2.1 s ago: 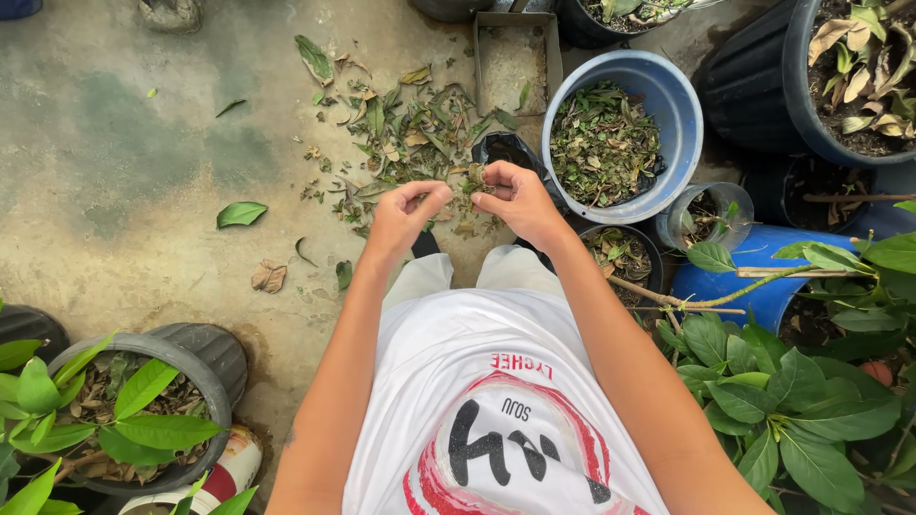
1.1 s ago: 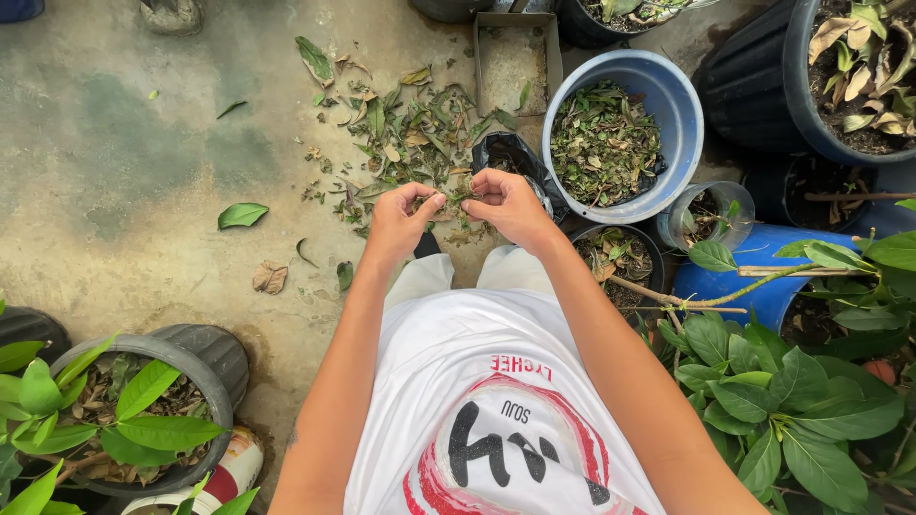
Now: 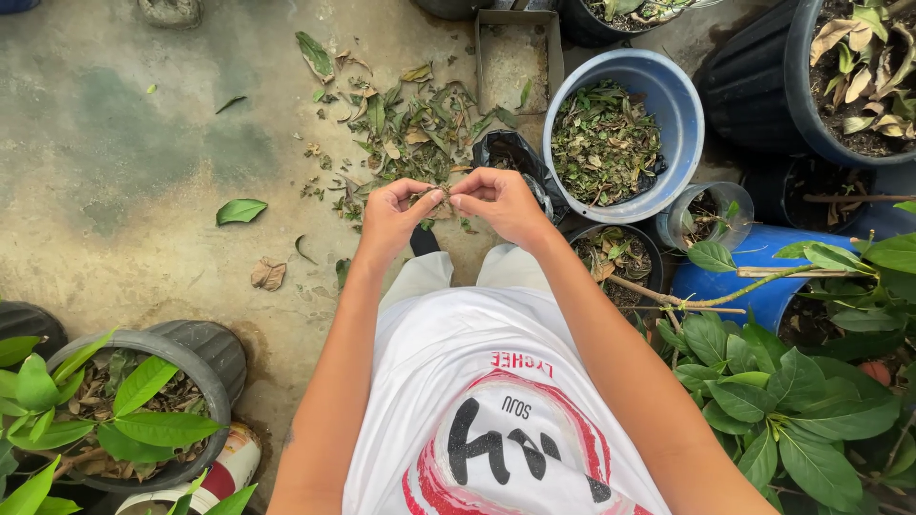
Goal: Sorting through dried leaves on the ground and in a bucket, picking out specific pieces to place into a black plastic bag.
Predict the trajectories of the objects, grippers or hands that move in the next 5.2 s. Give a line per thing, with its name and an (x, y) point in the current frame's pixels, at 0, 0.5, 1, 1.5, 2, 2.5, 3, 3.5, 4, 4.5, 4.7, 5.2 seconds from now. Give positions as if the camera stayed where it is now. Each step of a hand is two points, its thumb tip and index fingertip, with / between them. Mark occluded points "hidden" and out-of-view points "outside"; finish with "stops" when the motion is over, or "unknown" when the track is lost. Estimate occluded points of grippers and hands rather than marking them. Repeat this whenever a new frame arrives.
thin leafy twig: (444, 192) (449, 187) (443, 195) (461, 174) (447, 202) (460, 208) (510, 181) (546, 191) (528, 191) stops
left hand: (437, 195)/(436, 193) (440, 206)/(439, 192) (438, 203)/(431, 194) (411, 191)/(419, 178) (451, 219)/(433, 204) (447, 216)/(431, 205) (437, 220)/(418, 173) (502, 239)/(506, 234) (517, 221)/(522, 221) (530, 174)/(535, 188) (519, 168)/(521, 178) (523, 182)/(525, 189)
right hand: (456, 203)/(454, 195) (460, 195)/(461, 178) (455, 199)/(453, 195) (473, 177)/(472, 179) (453, 194)/(448, 194) (461, 195)/(460, 194) (524, 183)/(520, 183) (548, 206)/(545, 206) (576, 204)/(572, 202) (571, 180)/(568, 181) (557, 178)/(555, 180) (541, 186)/(544, 184)

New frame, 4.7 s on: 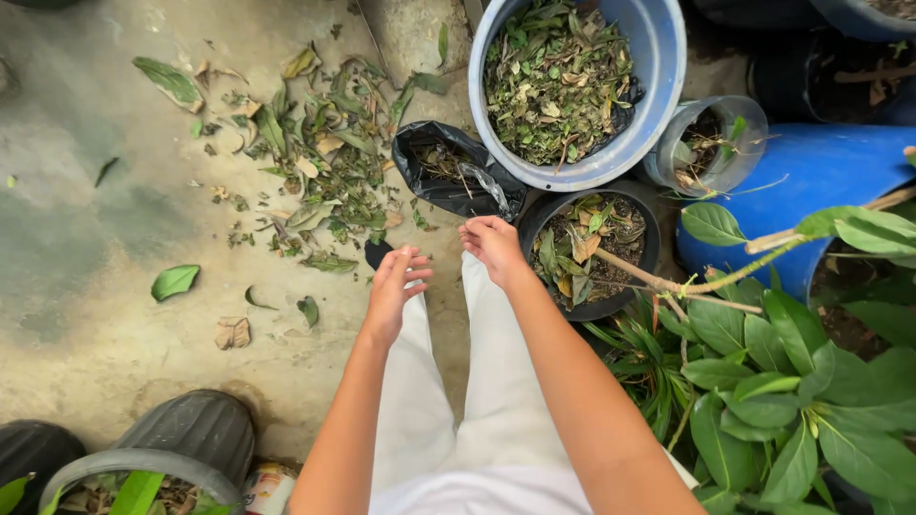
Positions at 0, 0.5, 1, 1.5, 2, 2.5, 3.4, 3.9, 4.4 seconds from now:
wilted green leaf sprig: hidden hidden hidden (526, 132) (519, 136) (445, 178) (281, 264) (292, 274) (286, 264)
left hand: (405, 250)/(417, 252) (442, 209)/(449, 211) (489, 171)/(491, 170) (492, 158)/(494, 157) (509, 139)/(502, 130) (433, 180)/(433, 175) (277, 268)/(283, 262) (284, 276)/(288, 281) (288, 271)/(290, 276)
right hand: (471, 223)/(470, 223) (470, 198)/(474, 189) (524, 143)/(523, 127) (526, 133)/(527, 124) (530, 138)/(537, 130) (469, 184)/(473, 176) (286, 239)/(291, 217) (280, 228)/(279, 213) (290, 248)/(286, 244)

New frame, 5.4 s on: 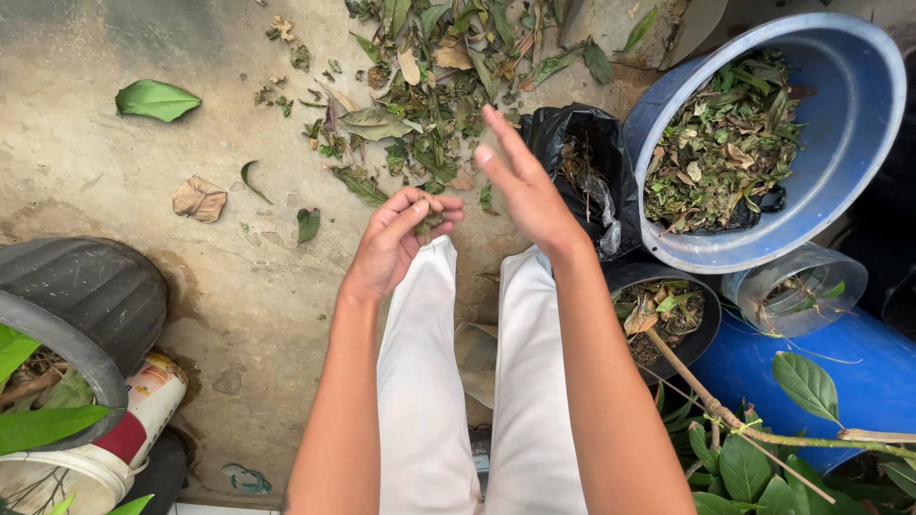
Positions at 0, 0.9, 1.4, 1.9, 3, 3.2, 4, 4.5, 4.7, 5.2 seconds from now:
wilted green leaf sprig: (428, 223) (497, 178) (484, 192) (496, 195) (462, 220) (463, 226) (522, 225) hidden hidden hidden
left hand: (423, 204)/(433, 208) (388, 165)/(387, 146) (476, 200)/(476, 190) (488, 213)/(473, 174) (458, 218)/(461, 217) (454, 226)/(458, 225) (523, 226)/(518, 224) (585, 182)/(582, 171) (614, 189)/(616, 181) (688, 187)/(696, 166)
right hand: (477, 159)/(480, 114) (499, 173)/(502, 164) (489, 194)/(487, 182) (502, 192)/(501, 181) (461, 222)/(456, 202) (469, 227)/(465, 216) (534, 232)/(524, 219) (601, 201)/(606, 182) (623, 197)/(619, 185) (680, 200)/(687, 182)

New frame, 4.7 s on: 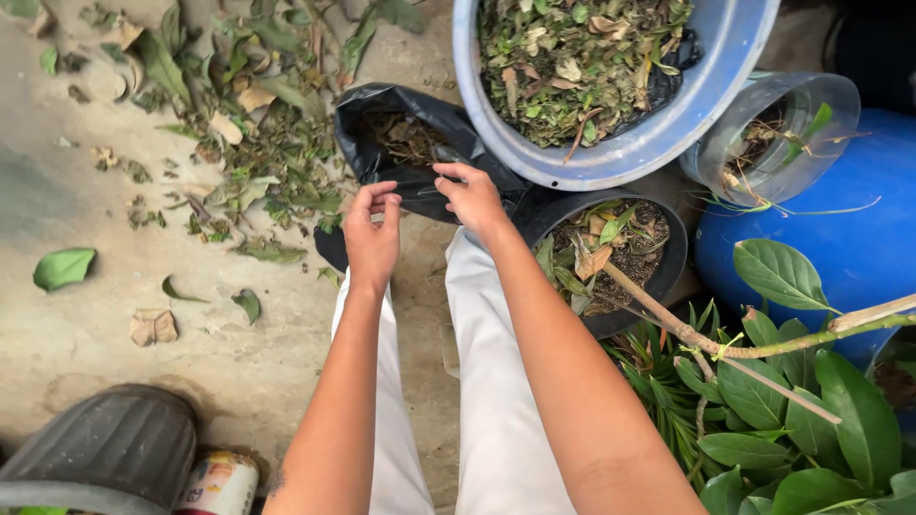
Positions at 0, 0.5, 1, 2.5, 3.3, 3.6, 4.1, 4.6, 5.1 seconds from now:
narrow brown dried leaf: hidden (524, 67) (524, 67) (473, 61) (349, 28) hidden hidden hidden hidden
small orange-brown dried leaf: hidden hidden hidden hidden hidden hidden (562, 137) (411, 7) hidden
left hand: (394, 197)/(394, 185) (514, 125)/(512, 96) (505, 93)/(510, 86) (473, 115)/(474, 105) (414, 111)/(410, 99) (481, 106)/(477, 89) (529, 118)/(526, 103) (492, 100)/(487, 84) (537, 82)/(539, 54)
right hand: (436, 183)/(434, 168) (537, 131)/(535, 106) (512, 112)/(507, 84) (477, 84)/(473, 73) (414, 50)/(436, 4) (520, 120)/(523, 107) (544, 153)/(554, 138) (437, 68)/(430, 30) (561, 79)/(568, 57)

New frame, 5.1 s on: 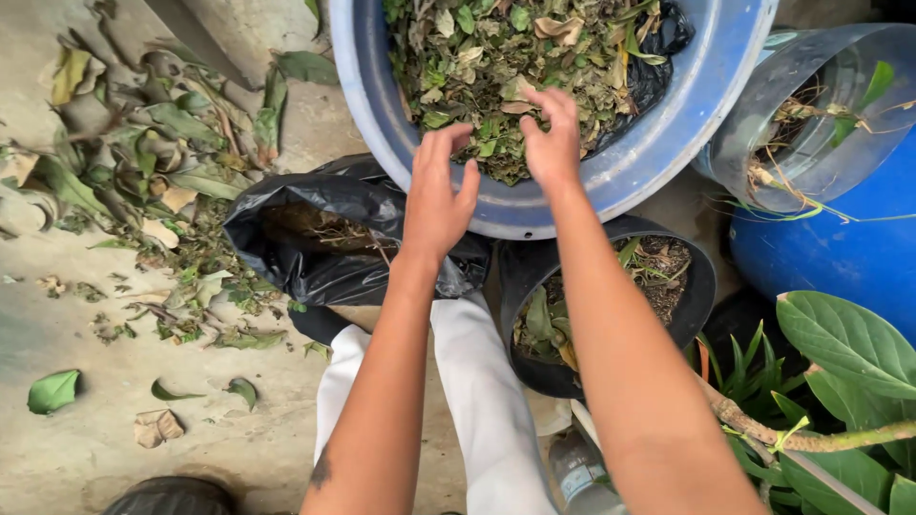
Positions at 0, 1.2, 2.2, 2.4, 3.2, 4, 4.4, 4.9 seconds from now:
large curled tan leaf: (558, 29) (510, 125) (252, 250) (218, 272) (174, 219) stops
dried sprig with pale leaves: hidden (501, 168) (140, 407) (95, 432) (84, 460) (128, 430) (237, 381) (295, 368)
left hand: (474, 163)/(467, 129) (469, 166)/(445, 126) (103, 394)/(98, 363) (36, 424)/(29, 389) (65, 489)/(64, 442) (96, 424)/(90, 403) (207, 374)/(200, 342) (138, 375)/(127, 357)
right hand: (524, 119)/(528, 89) (530, 165)/(529, 156) (147, 414)/(135, 406) (112, 429)/(101, 419) (105, 437)/(108, 425) (113, 422)/(117, 410) (230, 372)/(236, 363) (290, 360)/(295, 351)

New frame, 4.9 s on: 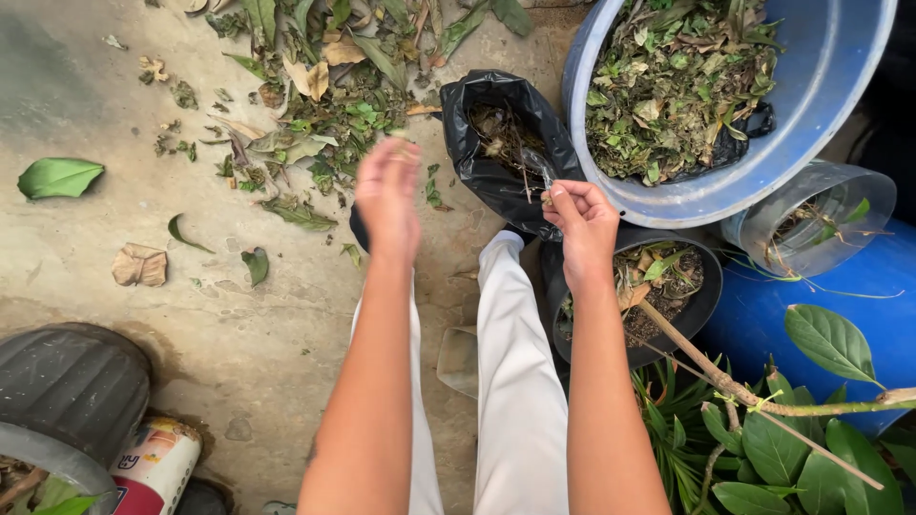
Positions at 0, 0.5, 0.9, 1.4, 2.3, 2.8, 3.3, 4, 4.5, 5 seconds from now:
dried sprig with pale leaves: (548, 197) (521, 193) (513, 189) (514, 192) hidden hidden hidden hidden hidden hidden
small clump of dried leaves: hidden hidden hidden hidden hidden hidden hidden (506, 135) (516, 141) (533, 146)
left hand: (399, 154)/(389, 138) (528, 202)/(510, 177) (480, 193)/(470, 180) (437, 184)/(430, 181) (513, 148)/(503, 138) (507, 148)/(499, 139) (495, 134)/(485, 135) (507, 131)/(490, 139) (520, 140)/(512, 129) (522, 134)/(517, 133)
right hand: (557, 188)/(555, 185) (524, 191)/(524, 183) (518, 190)/(519, 186) (521, 190)/(524, 185) (535, 162)/(525, 145) (536, 160)/(520, 136) (515, 135)/(513, 116) (516, 139)/(523, 138) (532, 157)/(529, 140) (547, 157)/(546, 145)

